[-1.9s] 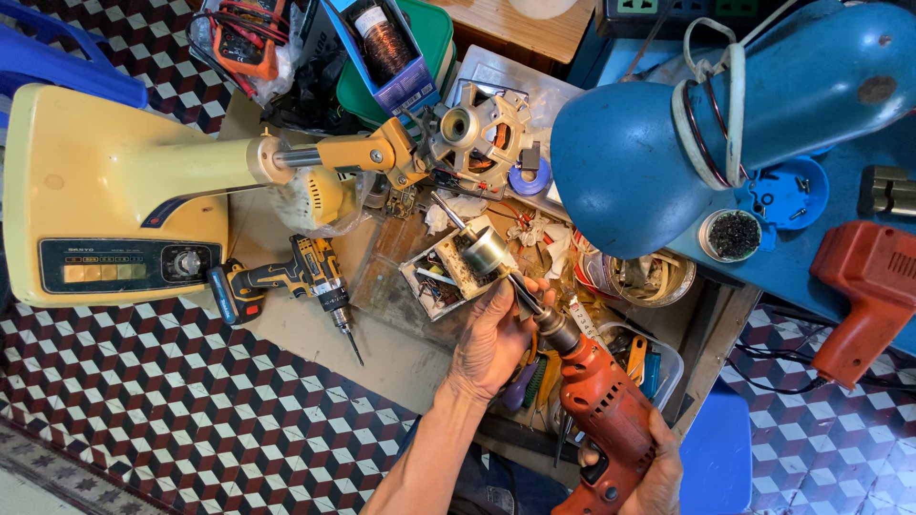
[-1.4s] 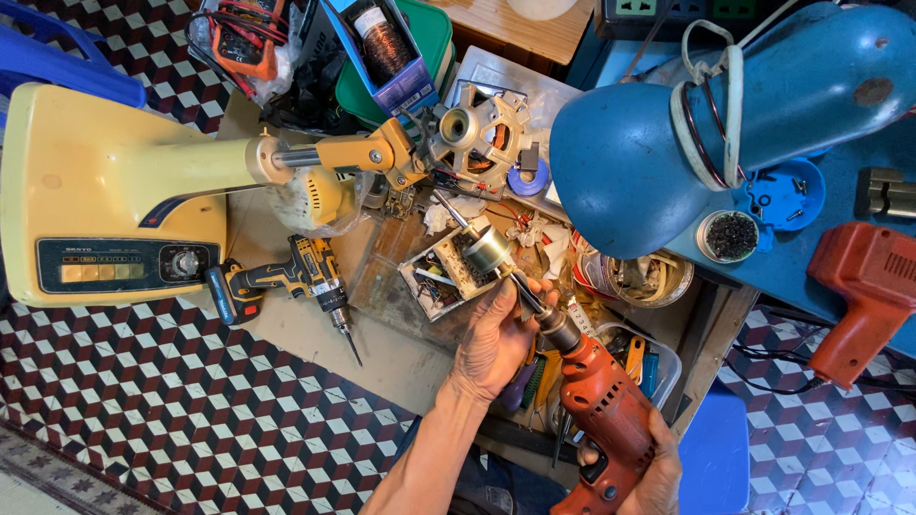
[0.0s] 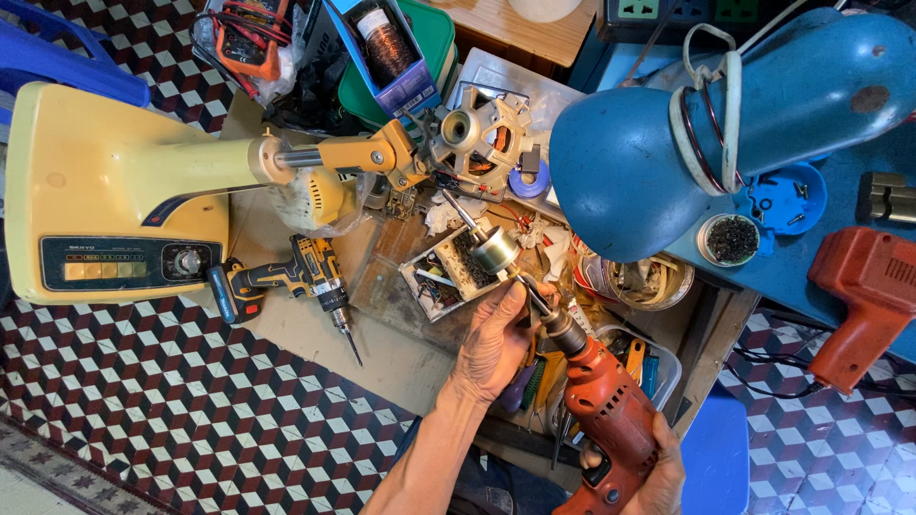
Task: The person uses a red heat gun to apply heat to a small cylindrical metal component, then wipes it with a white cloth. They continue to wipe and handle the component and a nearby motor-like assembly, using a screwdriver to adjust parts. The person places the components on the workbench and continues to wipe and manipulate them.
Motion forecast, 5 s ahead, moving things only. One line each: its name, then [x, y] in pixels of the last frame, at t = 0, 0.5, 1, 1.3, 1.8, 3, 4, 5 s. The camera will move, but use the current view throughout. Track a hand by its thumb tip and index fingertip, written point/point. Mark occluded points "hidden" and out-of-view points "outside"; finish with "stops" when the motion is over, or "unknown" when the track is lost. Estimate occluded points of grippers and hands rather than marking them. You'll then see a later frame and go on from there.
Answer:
red electric drill: [611, 415] [616, 414] [626, 421] [623, 426] [627, 418] [639, 426] [636, 424] [622, 432]
cylindrical metal rotor with shaft: [495, 252] [500, 248] [484, 265] [479, 270] [490, 266] [508, 248] [505, 246] [504, 309]
small dark piece of sandpaper: [530, 305] [533, 304] [520, 329] [511, 341] [517, 334] [539, 312] [536, 310] [529, 351]
left hand: [515, 290]/[529, 284] [525, 297]/[540, 287] [516, 316]/[523, 287] [505, 313]/[519, 290] [522, 308]/[529, 285] [533, 273]/[555, 265] [532, 274]/[548, 261] [525, 338]/[537, 334]
right hand: [660, 416]/[626, 393] [665, 415]/[629, 393] [675, 427]/[640, 402] [672, 432]/[634, 405] [679, 422]/[636, 393] [697, 443]/[655, 423] [694, 444]/[657, 426] [678, 434]/[653, 423]

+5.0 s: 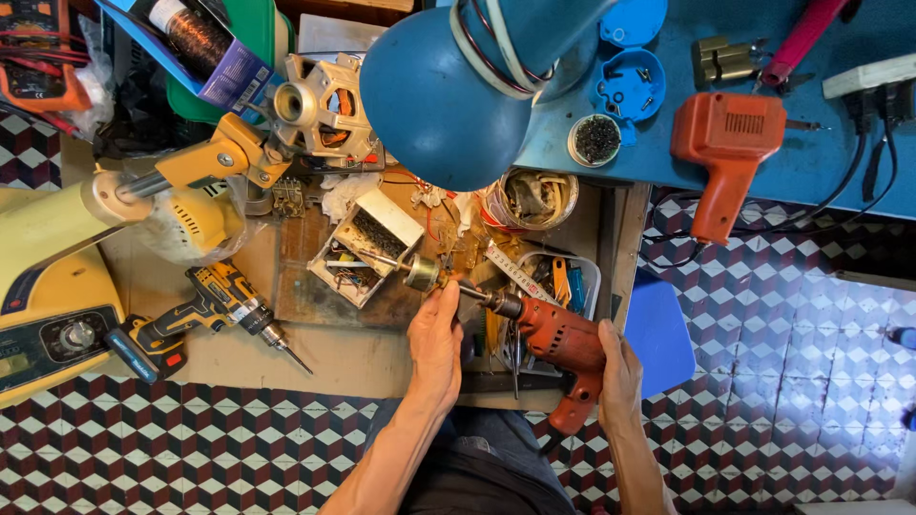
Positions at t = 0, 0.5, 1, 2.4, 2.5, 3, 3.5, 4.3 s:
red electric drill: [565, 345] [573, 329] [564, 319] [563, 334] stops
cylindrical metal rotor with shaft: [422, 272] [467, 231] [454, 228] [445, 240] stops
left hand: [449, 292]/[461, 285] [490, 252]/[500, 255] [468, 275]/[458, 264] [277, 262]/[286, 239] [273, 268]/[285, 254] [294, 314]/[330, 297] [268, 275]/[277, 245] [255, 231]/[222, 170]
right hand: [611, 329]/[592, 327] [612, 327]/[608, 332] [594, 317]/[596, 325] [476, 403]/[478, 395] [471, 400]/[463, 398] [318, 401]/[348, 349] [402, 379]/[446, 346] [429, 378]/[485, 350]

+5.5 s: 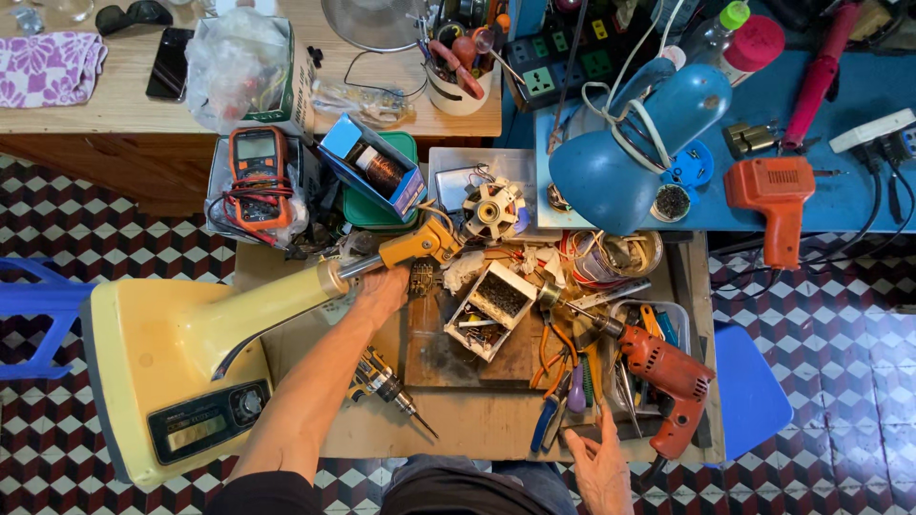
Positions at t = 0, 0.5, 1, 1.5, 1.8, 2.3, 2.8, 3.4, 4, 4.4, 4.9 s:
crumpled white wiping cloth: [535, 259] [535, 259] [535, 259] [535, 259] [535, 259] [535, 259] [536, 255] [538, 250] [481, 208] [484, 213] [509, 246]
left hand: [406, 291]/[408, 254] [415, 298]/[407, 271] [454, 322]/[446, 300] [454, 364]/[449, 342] [433, 351]/[429, 334] [455, 284]/[464, 272] [444, 321]/[440, 303] [461, 302]/[462, 281] [496, 244]/[491, 174] stops
right hand: [570, 430]/[609, 408] [556, 422]/[591, 394] [547, 437]/[582, 410] [586, 424]/[600, 413] [565, 381]/[575, 368] [564, 345]/[568, 333] [531, 263]/[535, 259] [539, 261]/[546, 259] [485, 215]/[488, 204] [489, 217]/[497, 212] [512, 247]/[512, 249]

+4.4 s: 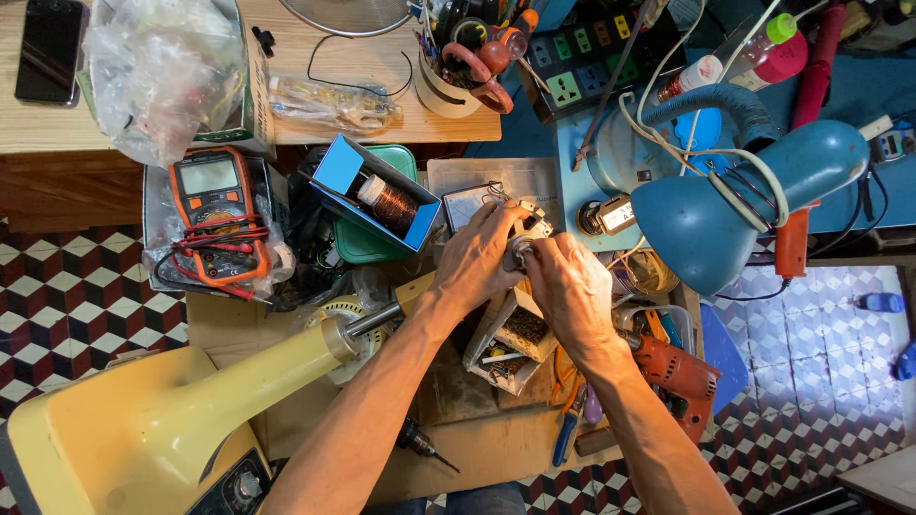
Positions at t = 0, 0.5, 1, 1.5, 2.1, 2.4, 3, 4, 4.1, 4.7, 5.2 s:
crumpled white wiping cloth: [521, 250] [548, 283] [553, 300] [530, 307] [507, 295] hidden hidden [530, 304] [525, 306] [517, 318] [519, 313]
metal fan motor housing with copper coils: [521, 232] [526, 238] [530, 244] [538, 240] [529, 238] [530, 234] [528, 236] stops
left hand: [525, 278]/[521, 216] [529, 285]/[522, 211] [515, 277]/[507, 224] [517, 293]/[519, 266] [500, 256]/[490, 228] [498, 249]/[494, 228] [496, 252]/[487, 229] [518, 321]/[518, 305] [509, 315]/[512, 304] [511, 315]/[510, 298] [502, 318]/[505, 304]
right hand: [529, 257]/[539, 251] [556, 288]/[551, 287] [560, 304]/[562, 295] [540, 309]/[538, 300] [516, 296]/[522, 248] [528, 289]/[525, 242] [540, 296]/[544, 260] [527, 346]/[534, 315] [522, 351]/[528, 319] [552, 302]/[541, 298] [555, 300]/[547, 293]

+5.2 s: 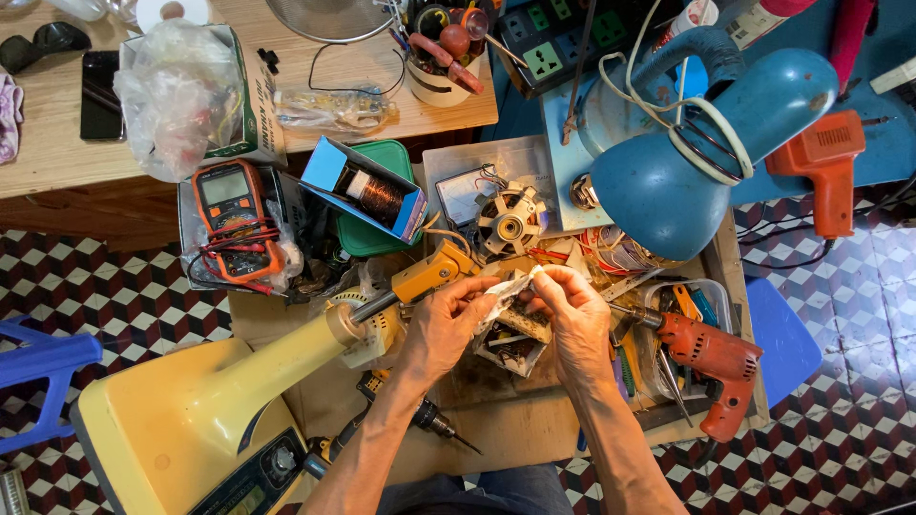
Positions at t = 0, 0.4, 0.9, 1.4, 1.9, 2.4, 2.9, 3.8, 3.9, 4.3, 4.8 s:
crumpled white wiping cloth: [507, 293] [511, 298] [522, 293] [504, 308] [499, 296] [499, 291] [513, 265] [504, 225] [507, 226] stops
left hand: [488, 299]/[495, 285] [492, 306]/[496, 291] [492, 297]/[497, 296] [488, 282]/[501, 282] [487, 290]/[491, 276] [491, 285]/[494, 278] [500, 292]/[509, 263] [514, 260]/[505, 187] [518, 262]/[507, 190] [523, 256]/[503, 190] [509, 247]/[501, 184]
right hand: [542, 278]/[535, 272] [552, 276]/[549, 273] [532, 295]/[528, 280] [531, 313]/[524, 298] [534, 313]/[520, 296] [512, 292]/[516, 288] [519, 271]/[517, 262] [510, 244]/[507, 223] [517, 243]/[512, 226] [512, 228]/[522, 224] [507, 229]/[531, 234]

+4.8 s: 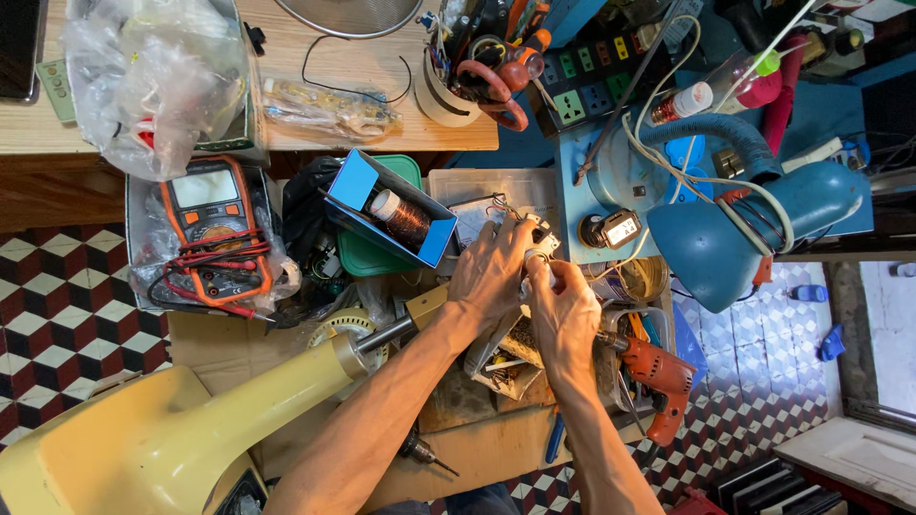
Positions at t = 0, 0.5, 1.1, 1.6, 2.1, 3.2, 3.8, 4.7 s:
crumpled white wiping cloth: [538, 257] [528, 273] [536, 261] [543, 261] [531, 259] [549, 293] [575, 320] [565, 332]
left hand: [524, 278]/[529, 219] [529, 284]/[527, 222] [526, 292]/[529, 226] [544, 293]/[528, 223] [515, 271]/[526, 224] [539, 296]/[530, 223] [550, 318]/[531, 280] [585, 366]/[558, 326]
right hand: [537, 265]/[552, 269] [554, 281]/[535, 257] [538, 268]/[545, 270] [550, 302]/[553, 278] [549, 287]/[535, 267] [569, 303]/[561, 294] [600, 333]/[585, 309] [572, 340]/[565, 324]

